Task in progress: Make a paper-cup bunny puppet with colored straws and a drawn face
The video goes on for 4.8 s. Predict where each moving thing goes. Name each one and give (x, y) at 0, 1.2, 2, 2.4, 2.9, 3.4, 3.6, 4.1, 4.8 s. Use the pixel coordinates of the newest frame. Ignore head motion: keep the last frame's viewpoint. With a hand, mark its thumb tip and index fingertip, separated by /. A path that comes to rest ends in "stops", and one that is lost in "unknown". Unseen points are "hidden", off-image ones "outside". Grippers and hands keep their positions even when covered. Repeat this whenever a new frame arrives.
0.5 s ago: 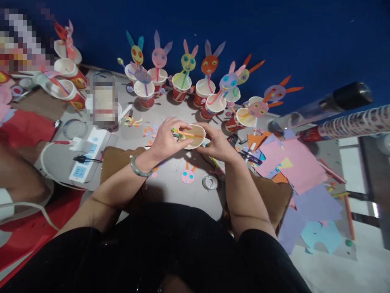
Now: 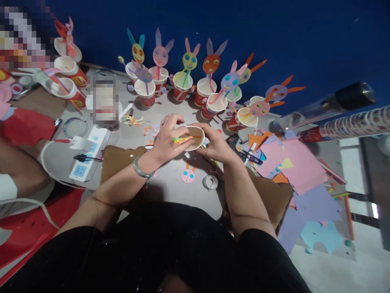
left hand: (191, 138)/(188, 137) (195, 131)/(187, 133) (187, 125)/(185, 132) (195, 131)/(189, 132) (195, 136)/(191, 135) (187, 135)/(188, 132) (188, 135)/(188, 134) (189, 134)/(189, 134) (187, 138)/(189, 134)

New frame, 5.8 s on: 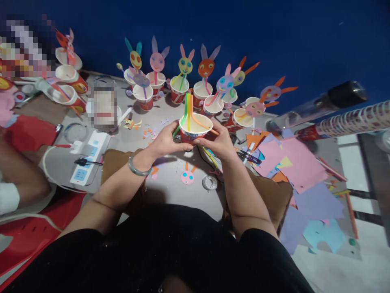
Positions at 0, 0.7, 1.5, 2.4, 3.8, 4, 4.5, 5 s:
red paper cup with colored straws: (194, 129) (189, 129) (189, 127) (193, 128) (199, 143) (200, 146) (197, 142) (187, 122)
left hand: (195, 149)/(192, 124) (196, 145)/(197, 128) (194, 144)/(192, 126) (192, 145)/(190, 123) (197, 155)/(201, 136) (199, 160)/(202, 138) (197, 159)/(199, 135) (195, 141)/(191, 125)
right hand: (193, 144)/(194, 120) (206, 127)/(207, 129) (209, 125)/(216, 129) (210, 120)/(213, 118) (205, 138)/(209, 138) (208, 143)/(208, 144) (203, 147)/(204, 146) (223, 128)/(245, 98)

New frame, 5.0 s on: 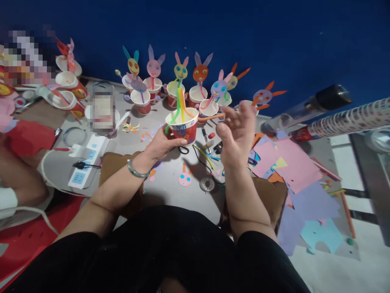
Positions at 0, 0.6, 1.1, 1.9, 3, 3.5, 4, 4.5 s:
red paper cup with colored straws: (182, 125) (195, 135) (199, 135) (191, 146) (177, 150) (177, 152) (184, 149) (185, 138)
left hand: (190, 143)/(187, 127) (193, 142)/(191, 133) (189, 139)/(189, 125) (186, 136)/(176, 141) (183, 132)/(181, 129) (180, 128)/(176, 129) (182, 127)/(179, 128) (191, 152)/(191, 120)
right hand: (216, 130)/(235, 101) (212, 120)/(203, 126) (224, 117)/(207, 125) (206, 125)/(195, 137) (184, 143)/(177, 143) (185, 141)/(183, 146) (196, 134)/(189, 140) (200, 134)/(193, 129)

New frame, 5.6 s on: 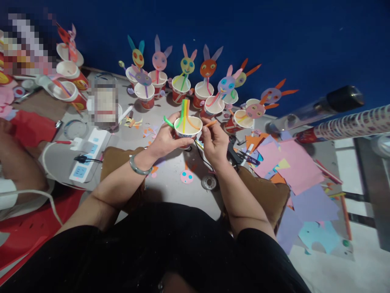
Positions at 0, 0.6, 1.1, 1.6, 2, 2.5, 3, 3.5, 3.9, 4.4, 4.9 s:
red paper cup with colored straws: (188, 129) (188, 133) (182, 135) (182, 138) (184, 138) (184, 138) (185, 137) (186, 140) (186, 136) (191, 131) (192, 135)
left hand: (197, 141)/(192, 118) (195, 147)/(197, 126) (188, 136)/(187, 116) (187, 138)/(190, 120) (190, 142)/(192, 120) (189, 141)/(191, 122) (190, 145)/(192, 125) (191, 148)/(195, 126) (193, 142)/(192, 123) (182, 120)/(184, 116) (184, 120)/(180, 126)
right hand: (203, 127)/(198, 121) (189, 140)/(192, 114) (198, 136)/(201, 117) (197, 138)/(198, 137) (198, 138)/(200, 142) (198, 137)/(200, 138) (196, 140)/(201, 135) (196, 140)/(199, 143) (195, 140)/(197, 129) (207, 130)/(208, 129) (203, 133)/(206, 134)

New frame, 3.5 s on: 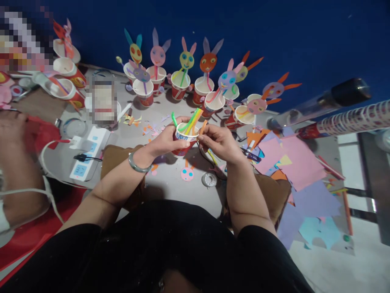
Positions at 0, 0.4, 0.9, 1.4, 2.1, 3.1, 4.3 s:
red paper cup with colored straws: (186, 137) (186, 133) (191, 128) (192, 132) (192, 132) (199, 139) (200, 137)
left hand: (191, 145)/(195, 122) (193, 139)/(192, 120) (182, 117)/(183, 112) (183, 117)/(180, 123) (185, 119)/(184, 118) (196, 157)/(192, 143) (200, 153)/(202, 141)
right hand: (196, 137)/(199, 140) (195, 137)/(197, 126) (207, 126)/(208, 125) (203, 129)/(206, 131) (205, 129)/(207, 130) (206, 129)/(208, 127) (213, 127)/(217, 127)

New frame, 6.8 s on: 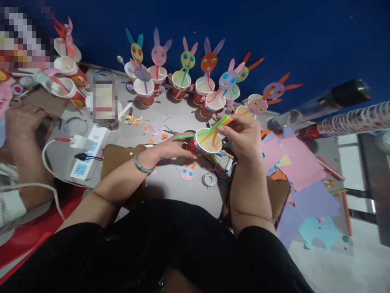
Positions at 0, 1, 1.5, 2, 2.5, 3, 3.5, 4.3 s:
red paper cup with colored straws: (205, 142) (203, 130) (200, 127) (207, 121) (201, 128) (200, 129) (194, 133) (184, 140)
left hand: (199, 159)/(204, 144) (203, 146)/(202, 134) (203, 142)/(201, 132) (191, 117)/(195, 128) (180, 111)/(184, 110) (187, 123)/(183, 118) (185, 115)/(183, 112) (182, 120)/(182, 116)
right hand: (214, 127)/(219, 123) (238, 107)/(220, 108) (203, 135)/(207, 107) (212, 122)/(216, 105) (201, 132)/(206, 112) (203, 136)/(206, 115) (195, 142)/(195, 120) (184, 148)/(183, 130)

